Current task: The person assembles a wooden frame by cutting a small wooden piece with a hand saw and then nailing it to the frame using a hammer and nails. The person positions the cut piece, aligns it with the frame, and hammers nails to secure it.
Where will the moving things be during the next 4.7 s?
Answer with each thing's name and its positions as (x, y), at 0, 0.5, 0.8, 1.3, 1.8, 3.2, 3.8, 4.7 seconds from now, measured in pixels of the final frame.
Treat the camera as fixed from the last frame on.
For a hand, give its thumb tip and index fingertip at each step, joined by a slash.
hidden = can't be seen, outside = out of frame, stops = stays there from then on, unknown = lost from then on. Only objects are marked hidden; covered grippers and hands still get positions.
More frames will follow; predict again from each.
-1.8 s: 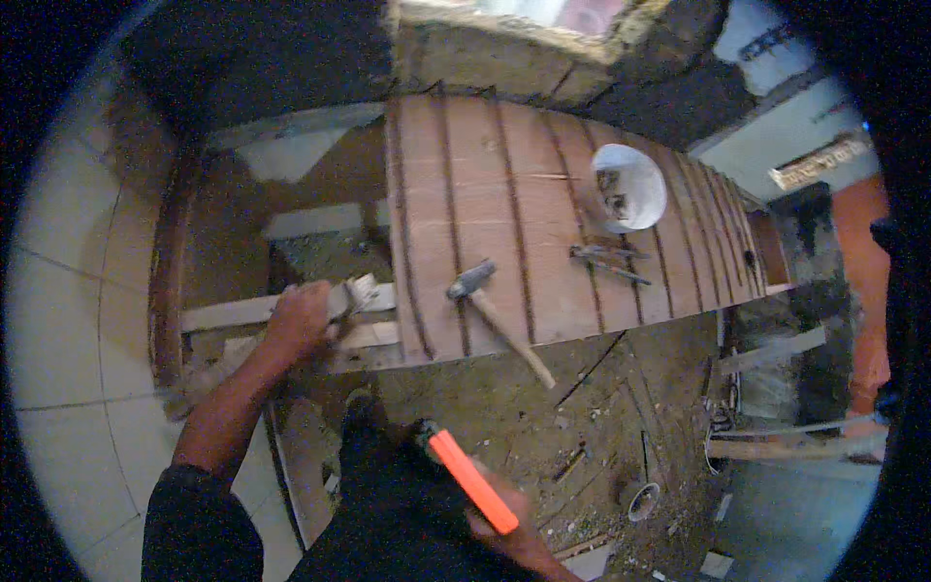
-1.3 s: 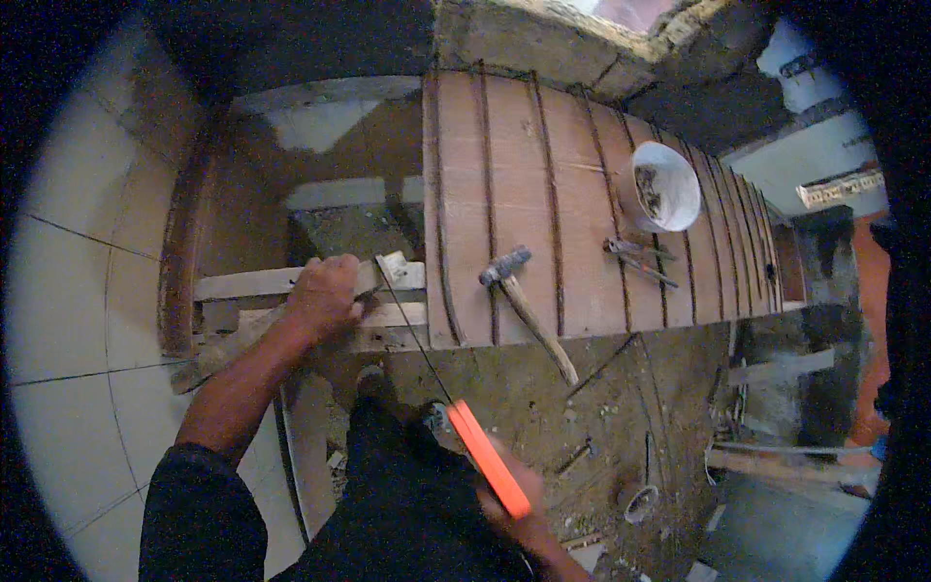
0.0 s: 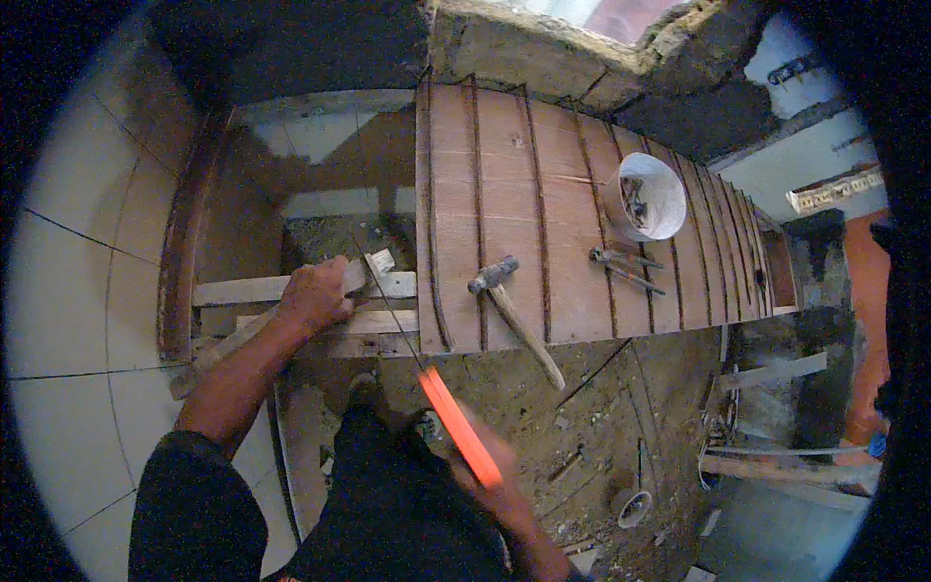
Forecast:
orange-handled hand saw: (431, 377) (446, 405) (372, 272) (376, 279) (381, 282) (383, 301) (380, 273) (386, 282)
right hand: (442, 441)/(445, 400) (454, 460)/(459, 414) (400, 360)/(408, 316) (399, 361)/(406, 325) (403, 372)/(413, 330) (398, 385)/(411, 348) (395, 345)/(402, 306) (412, 370)/(417, 329)

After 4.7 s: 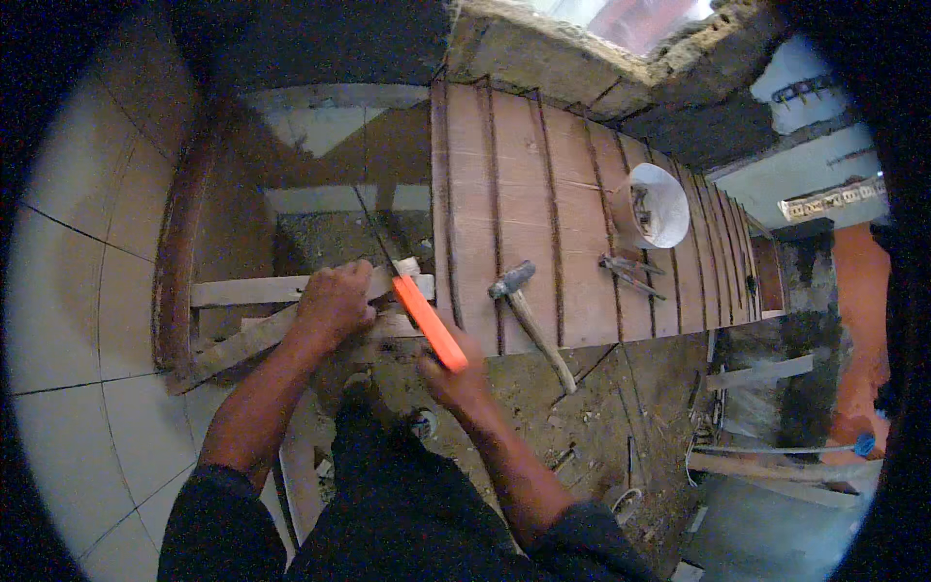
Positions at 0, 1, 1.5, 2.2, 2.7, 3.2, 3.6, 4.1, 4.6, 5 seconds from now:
orange-handled hand saw: (403, 284) (393, 274) (431, 287) (427, 331) (437, 355) (443, 359) (414, 297) (404, 287) (399, 273) (400, 277)
left hand: (372, 307)/(360, 277) (364, 278)/(366, 263) (390, 302)/(380, 276) (383, 274)/(361, 286) (384, 269)/(356, 286) (385, 280)/(355, 279) (370, 298)/(356, 269) stops
right hand: (430, 374)/(435, 333) (398, 337)/(413, 300) (436, 360)/(451, 330) (435, 404)/(454, 363) (458, 427)/(468, 385) (459, 435)/(469, 391) (438, 382)/(442, 351) (419, 368)/(425, 329) (410, 364)/(422, 326) (418, 368)/(425, 329)

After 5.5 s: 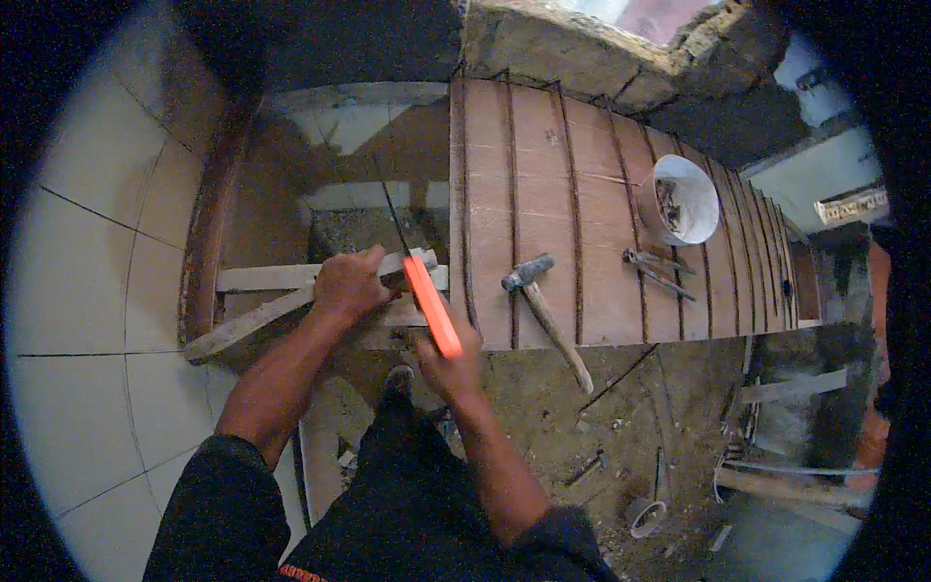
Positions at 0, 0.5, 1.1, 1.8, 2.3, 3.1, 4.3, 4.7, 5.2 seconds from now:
orange-handled hand saw: (413, 265) (409, 259) (423, 295) (477, 423) (484, 410) (439, 297) (454, 373) (477, 354) (454, 371)
short wooden plank: (304, 297) (300, 294) (303, 293) (308, 292) (311, 292) (314, 295) (308, 282) (340, 294) (315, 329)
left hand: (382, 288)/(375, 266) (380, 287)/(375, 265) (379, 282)/(374, 263) (385, 283)/(377, 264) (387, 284)/(381, 265) (394, 284)/(384, 266) (392, 285)/(378, 257) (408, 285)/(395, 259) (402, 319)/(387, 279)
right hand: (421, 359)/(438, 311) (416, 348)/(436, 302) (434, 386)/(446, 346) (467, 474)/(487, 426) (475, 461)/(488, 420) (452, 378)/(462, 346) (456, 392)/(471, 354) (491, 427)/(509, 393) (465, 452)/(477, 408)

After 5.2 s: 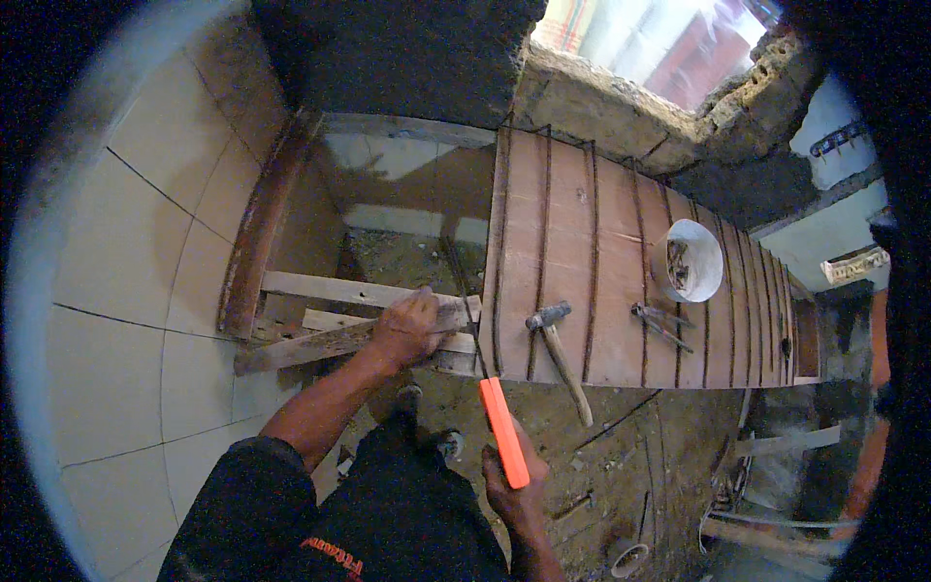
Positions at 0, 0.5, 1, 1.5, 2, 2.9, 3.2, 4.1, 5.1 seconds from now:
orange-handled hand saw: (490, 387) (487, 375) (505, 418) (505, 413) (505, 410) (515, 426) (467, 309) (483, 350) (477, 326)
short wooden plank: (358, 336) (357, 332) (359, 331) (361, 331) (360, 329) (362, 328) (363, 322) stops
left hand: (440, 339)/(431, 300) (448, 318)/(430, 296) (444, 302)/(428, 295) (448, 305)/(429, 295) (446, 316)/(433, 297) (433, 320)/(432, 301) stops
right hand: (490, 458)/(506, 420) (495, 442)/(505, 405) (511, 474)/(523, 434) (512, 467)/(520, 427) (509, 461)/(517, 419) (503, 456)/(517, 412) (473, 380)/(482, 348) (495, 419)/(503, 386) (477, 402)/(491, 369)

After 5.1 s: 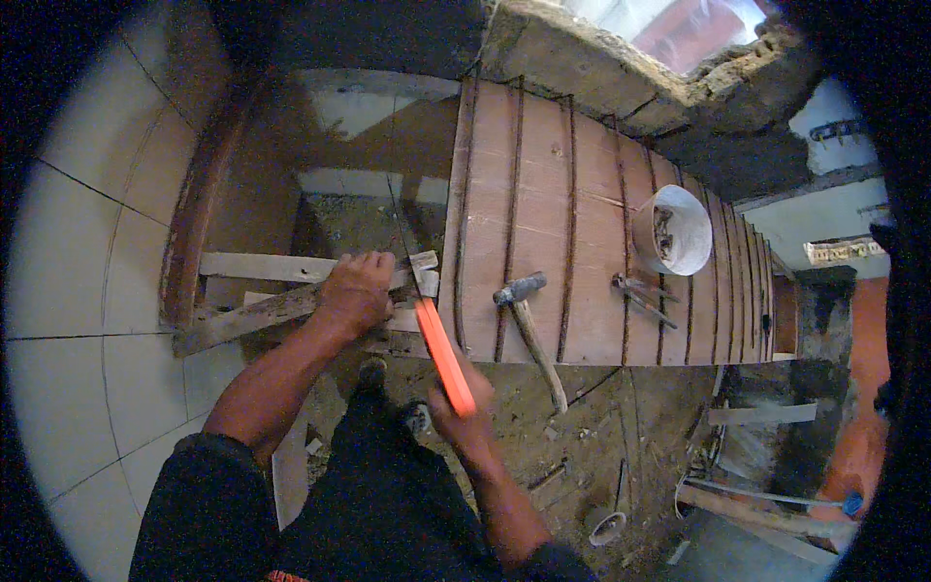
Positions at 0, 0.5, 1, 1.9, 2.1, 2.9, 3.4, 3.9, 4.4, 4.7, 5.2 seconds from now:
orange-handled hand saw: (425, 307) (417, 291) (418, 285) (410, 282) (443, 346) (432, 323) (424, 282) (470, 387) (422, 280) (466, 385) (421, 277)
right hand: (428, 394)/(443, 355) (421, 377)/(435, 338) (432, 368)/(439, 333) (401, 346)/(422, 323) (436, 433)/(465, 390) (440, 406)/(456, 373) (432, 351)/(442, 325) (485, 472)/(501, 425) (422, 353)/(440, 325) (477, 483)/(496, 431) (424, 342)/(441, 318)

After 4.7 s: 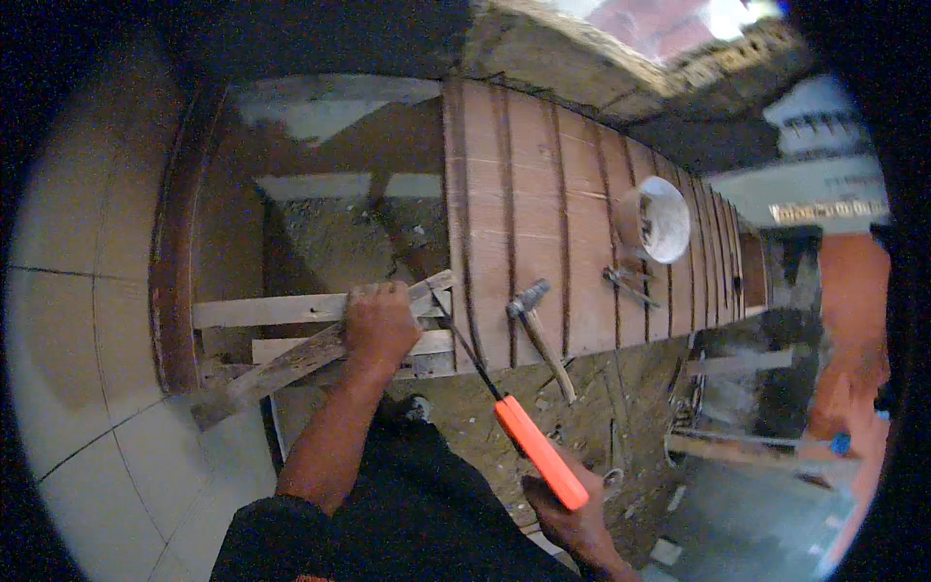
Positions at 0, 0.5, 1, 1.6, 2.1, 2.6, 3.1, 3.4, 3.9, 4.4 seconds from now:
orange-handled hand saw: (506, 406) (433, 300) (642, 296) (595, 277) stops
short wooden plank: (329, 346) (320, 346) (319, 341) (380, 473) (440, 431) (495, 453) (524, 453) (544, 462) (513, 443) (489, 462)
wooden-handled hammer: (543, 342) (543, 342) (543, 342) (542, 341) (628, 479) (585, 522) (578, 510) (645, 529) (618, 479) (596, 436)
left hand: (405, 316)/(398, 300) (390, 310)/(384, 295) (407, 306)/(396, 283) (428, 453)/(437, 402) (502, 431)/(501, 413) (538, 482)/(544, 468) (552, 471)/(565, 446) (590, 459)/(583, 449) (549, 449)/(537, 434) (539, 436)/(537, 420)
right hand: (525, 484)/(534, 437) (444, 361)/(456, 335) (624, 351)/(641, 334) (527, 349)/(542, 335) (594, 469)/(595, 472) (567, 517)/(564, 518) (552, 506)/(547, 511) (615, 515)/(612, 510) (596, 471)/(592, 476) (573, 427)/(574, 423)

